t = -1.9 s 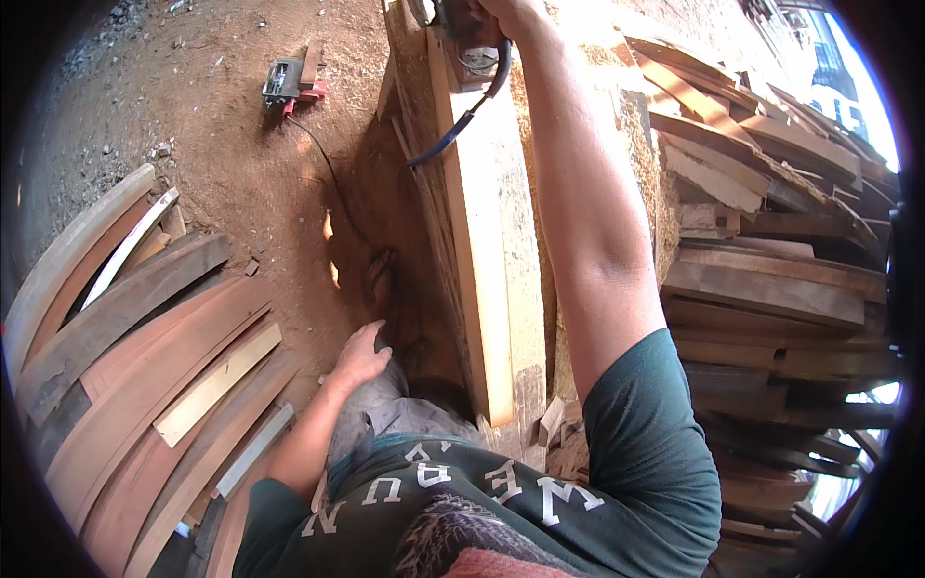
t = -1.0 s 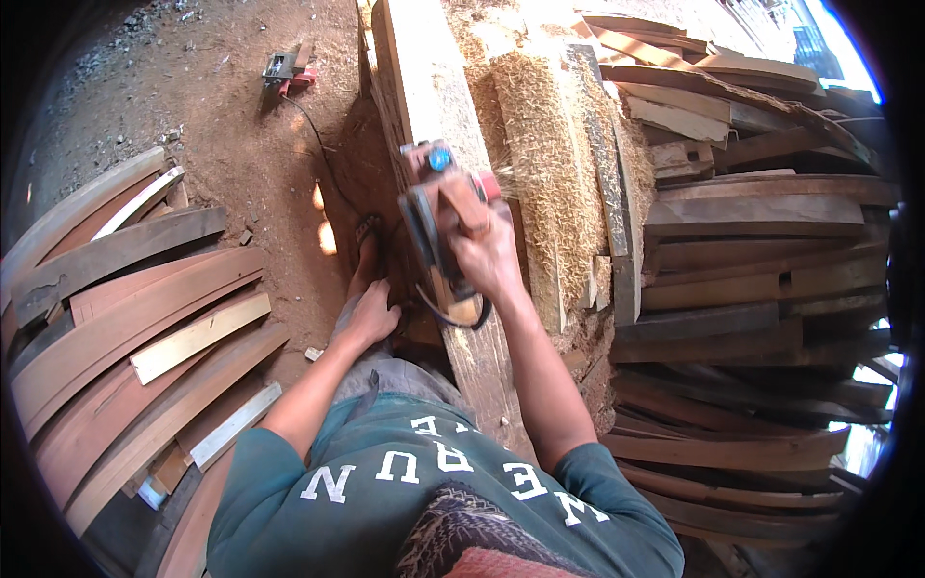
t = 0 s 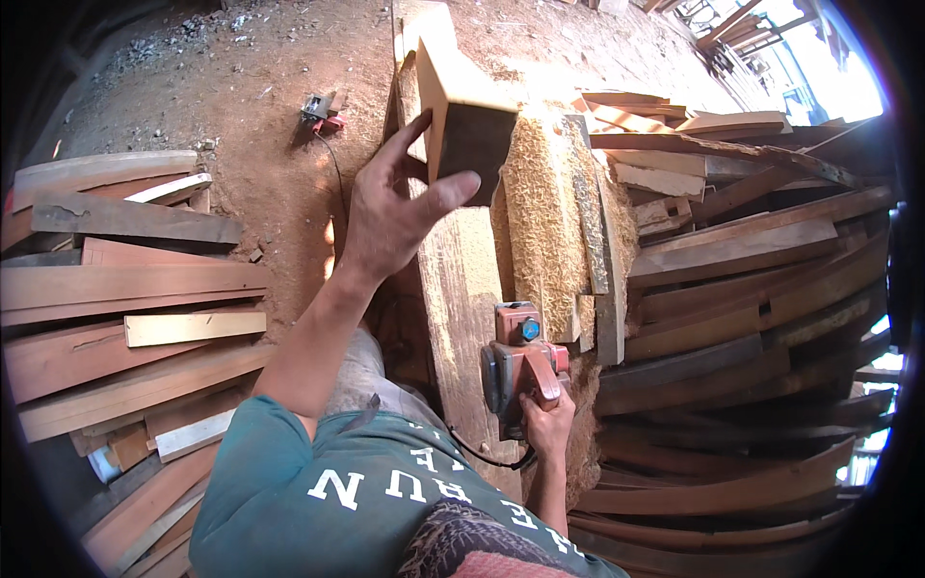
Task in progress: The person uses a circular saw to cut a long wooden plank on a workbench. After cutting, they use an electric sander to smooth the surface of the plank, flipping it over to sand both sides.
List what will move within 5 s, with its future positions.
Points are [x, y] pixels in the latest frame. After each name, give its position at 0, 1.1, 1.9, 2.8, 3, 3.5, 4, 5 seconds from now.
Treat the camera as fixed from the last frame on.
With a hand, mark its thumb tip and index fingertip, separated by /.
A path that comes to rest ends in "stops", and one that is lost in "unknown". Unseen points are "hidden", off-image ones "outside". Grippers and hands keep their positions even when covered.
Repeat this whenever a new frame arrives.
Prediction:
red electric hand planer with blue knob: [526, 368] [520, 352] [448, 174] [453, 249] [477, 365] [534, 381] [521, 373] [469, 324]
long pale wooden plank: [455, 116] [431, 202] [424, 177] [424, 177] [424, 177] [387, 134] [355, 81] [418, 172]
left hand: [480, 190]/[432, 125] [443, 332]/[426, 282] [347, 314]/[335, 292] [381, 305]/[382, 267] [418, 328]/[433, 279] [441, 236]/[453, 160] [431, 119]/[444, 59] [450, 296]/[478, 285]
right hand: [522, 396]/[531, 379] [513, 380]/[524, 364] [452, 182]/[452, 179] [458, 272]/[457, 261] [480, 393]/[488, 378] [526, 407]/[535, 397] [518, 401]/[526, 384] [463, 353]/[471, 343]

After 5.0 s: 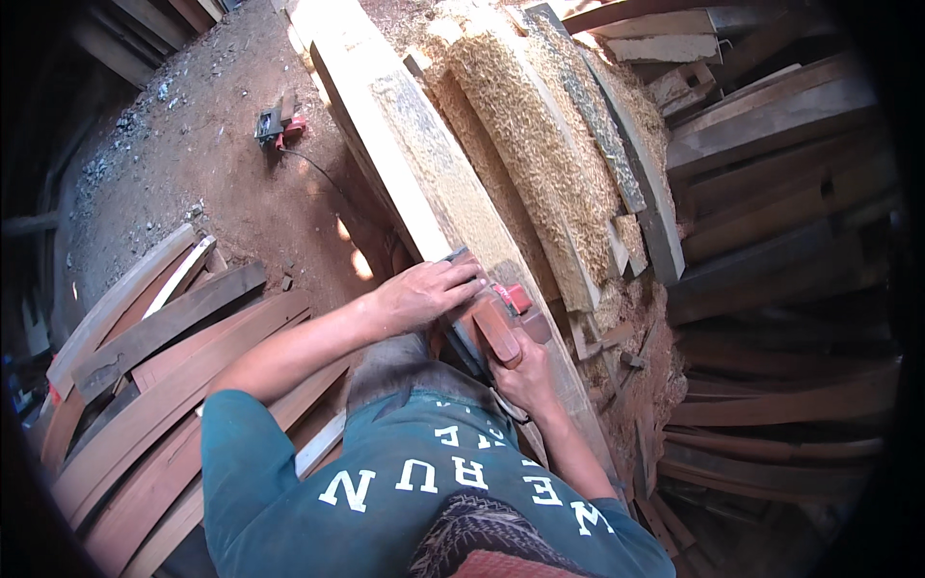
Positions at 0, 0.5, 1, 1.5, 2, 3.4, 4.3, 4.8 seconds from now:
red electric hand planer with blue knob: [487, 318] [393, 139] [323, 10] [373, 114] [583, 342] [550, 340] [481, 324] [447, 273]
left hand: [452, 300]/[479, 278] [369, 133]/[371, 96] [321, 213]/[312, 186] [361, 259]/[356, 226] [476, 321]/[471, 268] [468, 316]/[456, 274] [458, 309]/[454, 272] [410, 289]/[412, 269]
right hand: [488, 352]/[494, 338] [396, 163]/[402, 148] outside/[313, 1] [383, 126]/[377, 115] [577, 361]/[586, 341] [546, 370]/[555, 348] [482, 359]/[485, 342] [456, 306]/[460, 289]

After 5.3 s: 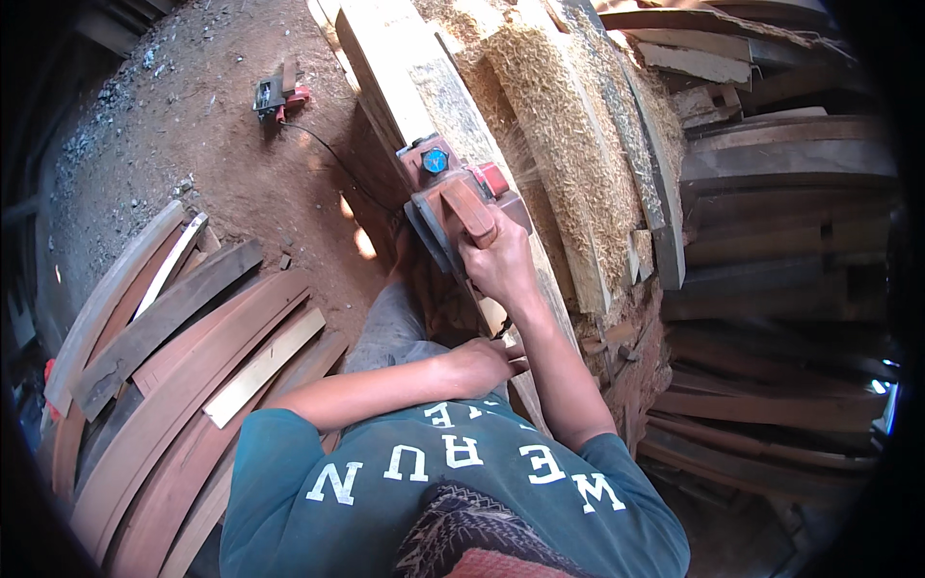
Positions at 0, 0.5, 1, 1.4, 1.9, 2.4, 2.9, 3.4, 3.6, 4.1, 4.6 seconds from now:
red electric hand planer with blue knob: [455, 202] [409, 101] [384, 48] [364, 15] outside [548, 182] [613, 356] [581, 357] [558, 359] stops
long pale wooden plank: [408, 133] [408, 133] [408, 133] [408, 133] [408, 133] [408, 133] [420, 167] [443, 174] [457, 181] [474, 159] [432, 175]
left hand: [503, 375]/[520, 364] [448, 308]/[479, 280] [423, 265]/[456, 223] [420, 271]/[458, 222] [425, 264]/[460, 222] [457, 236]/[417, 210] [473, 271]/[421, 238] [453, 294]/[444, 291] [480, 318]/[466, 287] [496, 344]/[518, 294] [428, 367]/[482, 325]
right hand: [467, 236]/[469, 222] [423, 121]/[427, 111] [391, 58]/[393, 51] [373, 11]/[375, 11] outside [559, 187]/[563, 160] [611, 365]/[619, 348] [578, 374]/[582, 357] [560, 376]/[564, 358] [563, 387]/[567, 366] [563, 385]/[566, 363]

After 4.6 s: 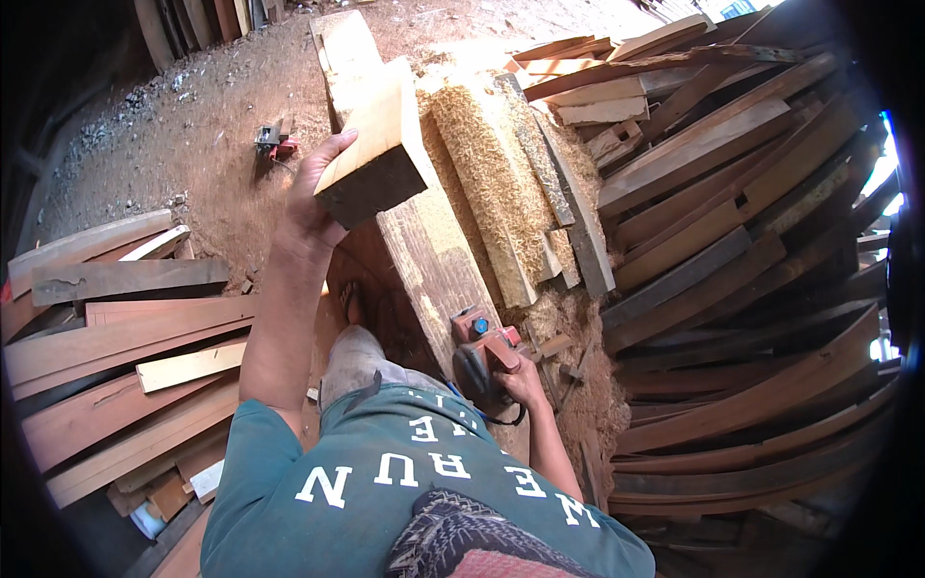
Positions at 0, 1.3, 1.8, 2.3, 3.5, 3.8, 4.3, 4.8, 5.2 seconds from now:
red electric hand planer with blue knob: [488, 355] [491, 358] [492, 362] [491, 360] [454, 298] [448, 280] [419, 219] [394, 158] [380, 124]
long pale wooden plank: [376, 144] [378, 156] [385, 211] [371, 206] [375, 185] stops
left hand: [346, 133]/[381, 131] [341, 168]/[376, 160] [395, 270]/[358, 244] [409, 253]/[368, 220] [425, 277]/[450, 264] [436, 261]/[441, 244] [398, 202]/[410, 179] [372, 143]/[389, 133] [359, 105]/[375, 89]
right hand: [495, 375]/[496, 355] [502, 376]/[504, 359] [501, 378]/[505, 362] [501, 378]/[504, 362] [452, 322]/[459, 314] [447, 304]/[453, 297] [420, 236]/[424, 230] [394, 166]/[400, 166] [380, 134]/[384, 133]

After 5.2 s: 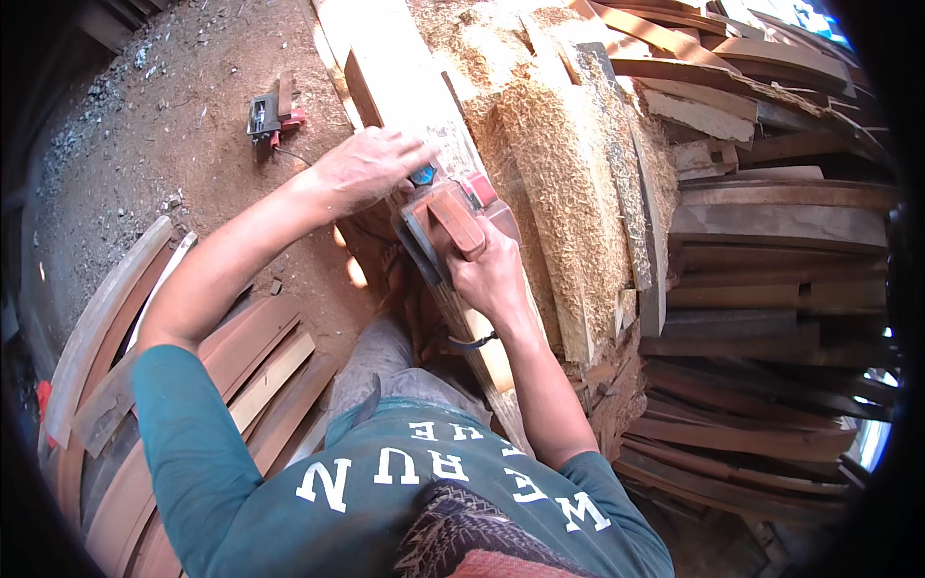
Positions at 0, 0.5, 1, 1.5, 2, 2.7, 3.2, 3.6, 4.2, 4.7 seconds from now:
red electric hand planer with blue knob: [448, 220] [409, 128] [357, 33] [553, 278] [605, 417] [584, 418] [583, 416] [562, 407] [539, 419] [544, 432]
long pale wooden plank: [419, 202] [419, 202] [419, 202] [419, 202] [439, 200] [438, 212] [441, 243] [418, 271] [408, 253] [430, 264]
left hand: [406, 175]/[432, 144] [319, 276]/[312, 251] [354, 319]/[347, 298] [440, 351]/[432, 321] [508, 373]/[463, 330] [552, 520]/[496, 428] [552, 514]/[498, 428] [486, 401]/[460, 354] [451, 355]/[443, 334] [476, 357]/[434, 334]
right hand: [452, 245]/[456, 234] [419, 149]/[428, 143] [369, 25]/[376, 38] [568, 287]/[574, 269] [606, 421]/[614, 412] [585, 423]/[592, 412] [583, 420]/[589, 413] [554, 418]/[561, 403] [534, 437]/[543, 422] [554, 420]/[563, 407]

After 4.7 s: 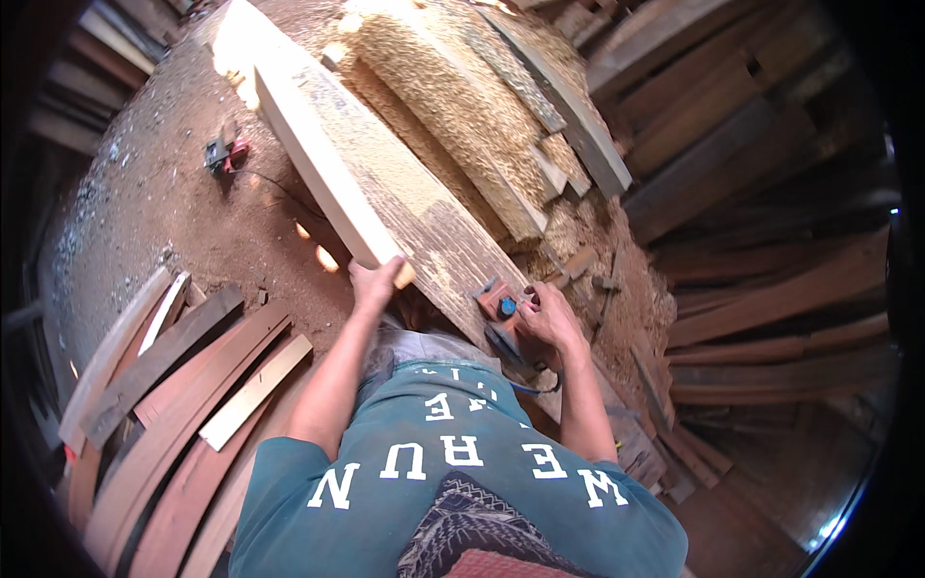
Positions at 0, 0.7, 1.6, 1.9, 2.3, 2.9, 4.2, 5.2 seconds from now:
long pale wooden plank: [330, 181] [364, 143] [332, 172] [337, 165] [337, 165] [337, 165] [337, 165] [340, 157]
wooden marking gauge with long stem: hidden hidden hidden hidden hidden [566, 347] [477, 230] [450, 212]
left hand: [401, 256]/[363, 254] [423, 299]/[408, 286] [386, 258]/[373, 234] [348, 283]/[324, 266] [330, 312]/[315, 298] [357, 315]/[341, 302] [421, 277]/[428, 286] [382, 232]/[327, 178]
right hand: [520, 307]/[530, 293] [398, 275]/[421, 232] [392, 232]/[403, 196] [560, 255]/[566, 248] [571, 283]/[573, 280] [560, 325]/[567, 319] [457, 284]/[448, 232] [407, 253]/[423, 211]

